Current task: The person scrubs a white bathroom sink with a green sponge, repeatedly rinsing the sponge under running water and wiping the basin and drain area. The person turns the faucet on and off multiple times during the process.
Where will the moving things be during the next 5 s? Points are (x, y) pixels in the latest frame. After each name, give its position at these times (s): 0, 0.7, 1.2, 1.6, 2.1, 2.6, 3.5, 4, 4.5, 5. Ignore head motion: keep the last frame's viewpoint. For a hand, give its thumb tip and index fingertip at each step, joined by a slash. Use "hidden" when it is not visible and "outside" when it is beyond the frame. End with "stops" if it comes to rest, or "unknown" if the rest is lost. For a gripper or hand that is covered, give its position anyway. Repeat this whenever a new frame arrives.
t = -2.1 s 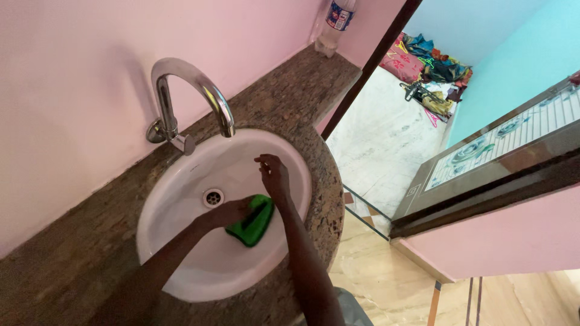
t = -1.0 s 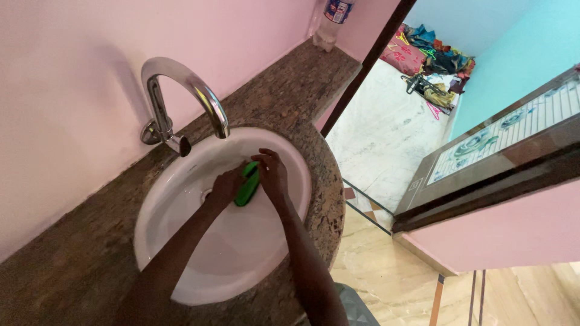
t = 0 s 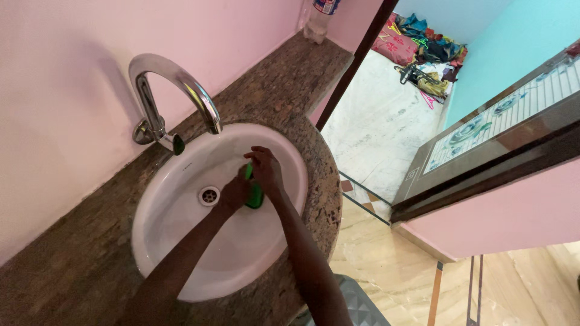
green scrub sponge with handle: (253, 188) (243, 185) (257, 222) (220, 192) (258, 224) (211, 207) (212, 208) (251, 230) (213, 203) (242, 240)
left hand: (253, 180)/(247, 165) (242, 182)/(241, 167) (255, 207)/(252, 197) (220, 187)/(212, 184) (257, 216)/(250, 215) (212, 199)/(202, 196) (212, 207)/(204, 202) (248, 218)/(243, 210) (213, 194)/(207, 187) (243, 227)/(234, 221)
right hand: (254, 158)/(248, 155) (257, 162)/(250, 156) (251, 164)/(245, 160) (250, 167)/(243, 162) (247, 167)/(239, 163) (248, 167)/(240, 163) (246, 168)/(238, 167) (244, 171)/(235, 168) (247, 174)/(238, 171) (249, 177)/(240, 174)

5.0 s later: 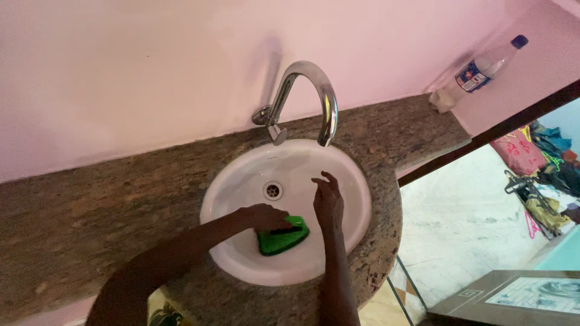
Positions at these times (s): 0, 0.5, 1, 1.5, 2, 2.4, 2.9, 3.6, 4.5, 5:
green scrub sponge with handle: (281, 235) (316, 202) (261, 210) (320, 208) (283, 231) (312, 205) (269, 228) (276, 234) (302, 194) (303, 190)
left hand: (289, 226)/(283, 216) (324, 193)/(320, 181) (269, 200)/(262, 194) (321, 195)/(309, 187) (284, 218)/(278, 219) (311, 197)/(302, 191) (267, 191)/(266, 184) (260, 195)/(258, 187) (256, 201)/(253, 192) (258, 204)/(256, 195)
right hand: (321, 188)/(314, 181) (331, 186)/(323, 181) (343, 192)/(335, 190) (340, 193)/(333, 187) (337, 201)/(330, 198) (335, 193)/(330, 183) (275, 223)/(268, 208) (291, 218)/(282, 211) (309, 194)/(311, 183) (310, 192)/(312, 184)

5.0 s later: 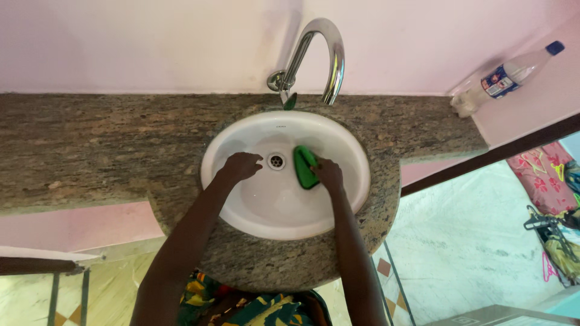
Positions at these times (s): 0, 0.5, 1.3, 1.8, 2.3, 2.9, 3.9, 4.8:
green scrub sponge with handle: (305, 168) (251, 198) (282, 169) (299, 172) (263, 202) (278, 202) (288, 165) (301, 168)
left hand: (260, 168)/(260, 160) (259, 148)/(259, 141) (258, 151)/(257, 143) (255, 149)/(256, 143) (258, 169)/(259, 161) (255, 179)/(254, 169) (258, 168)/(254, 164) (271, 149)/(260, 143)
right hand: (312, 171)/(316, 164) (269, 192)/(263, 183) (287, 175)/(290, 157) (306, 174)/(307, 161) (283, 192)/(277, 184) (295, 191)/(292, 189) (295, 166)/(298, 155) (304, 169)/(310, 153)

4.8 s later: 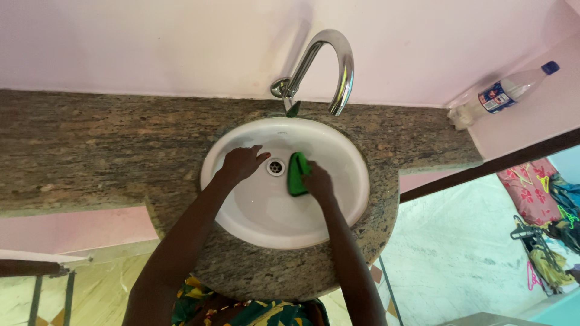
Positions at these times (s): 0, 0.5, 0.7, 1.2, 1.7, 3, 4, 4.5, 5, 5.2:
green scrub sponge with handle: (298, 175) (287, 195) (303, 175) (291, 191) (250, 199) (251, 194) (252, 190) (265, 192) (308, 207) (266, 205)
left hand: (269, 155)/(258, 148) (267, 154)/(258, 149) (267, 156)/(258, 150) (266, 157)/(256, 153) (267, 157)/(257, 153) (260, 159)/(250, 154) (266, 182)/(253, 155) (265, 185)/(263, 162) (313, 196)/(317, 183) (273, 196)/(281, 189)
right hand: (301, 175)/(308, 160) (304, 187)/(297, 179) (309, 182)/(313, 171) (300, 187)/(302, 180) (274, 194)/(265, 185) (272, 195)/(267, 184) (296, 177)/(293, 170) (322, 158)/(320, 151) stops

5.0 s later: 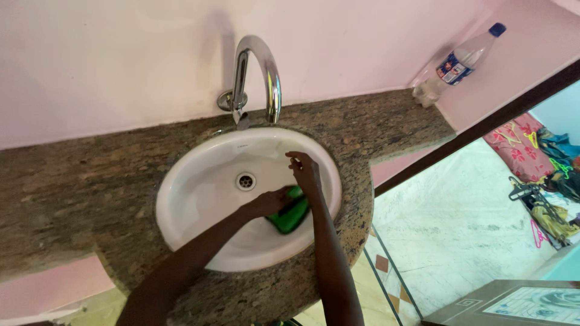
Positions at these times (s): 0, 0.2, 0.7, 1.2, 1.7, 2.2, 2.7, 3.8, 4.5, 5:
green scrub sponge with handle: (289, 212) (246, 219) (287, 207) (283, 189) (266, 226) (244, 181) (252, 212) (220, 175) (210, 178) (210, 178)
left hand: (291, 200)/(294, 185) (250, 209)/(259, 199) (287, 200)/(295, 190) (285, 181)/(288, 168) (266, 217)/(258, 215) (248, 177)/(249, 164) (248, 202)/(245, 190) (243, 116)/(244, 111) (233, 121)/(238, 109) (227, 121)/(233, 112)
right hand: (291, 158)/(288, 151) (292, 157)/(289, 151) (293, 155)/(289, 148) (294, 156)/(288, 149) (290, 158)/(283, 152) (288, 160)/(282, 155) (278, 168)/(277, 164) (223, 187)/(227, 173) (257, 164)/(259, 159) (259, 160)/(257, 156)

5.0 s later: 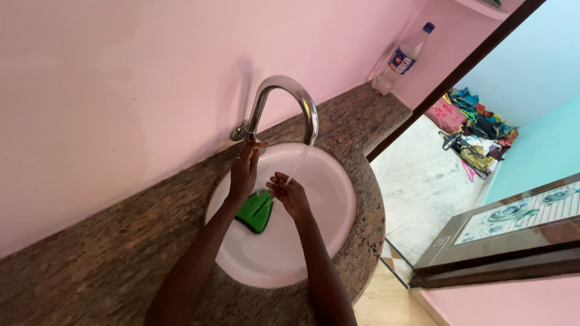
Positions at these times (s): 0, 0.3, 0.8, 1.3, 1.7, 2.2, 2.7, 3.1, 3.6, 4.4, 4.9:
green scrub sponge with handle: (256, 212) (256, 212) (256, 212) (255, 211) (246, 208) (279, 204) (291, 190) (247, 222) (294, 198) (248, 233) (296, 212)
left hand: (257, 151)/(259, 142) (296, 181)/(309, 175) (263, 147)/(265, 138) (269, 153)/(264, 132) (287, 197)/(297, 178) (270, 176)/(276, 168) (271, 179)/(277, 172) (271, 179)/(276, 171) (271, 178)/(276, 172) (273, 180)/(277, 177) (272, 180)/(277, 177)
right hand: (281, 179)/(276, 174) (277, 182)/(272, 174) (274, 181)/(269, 176) (264, 199)/(265, 190) (250, 198)/(254, 182) (281, 203)/(284, 195) (299, 194)/(304, 186) (263, 217)/(258, 208) (298, 201)/(299, 192) (265, 225)/(259, 216) (300, 212)/(305, 207)

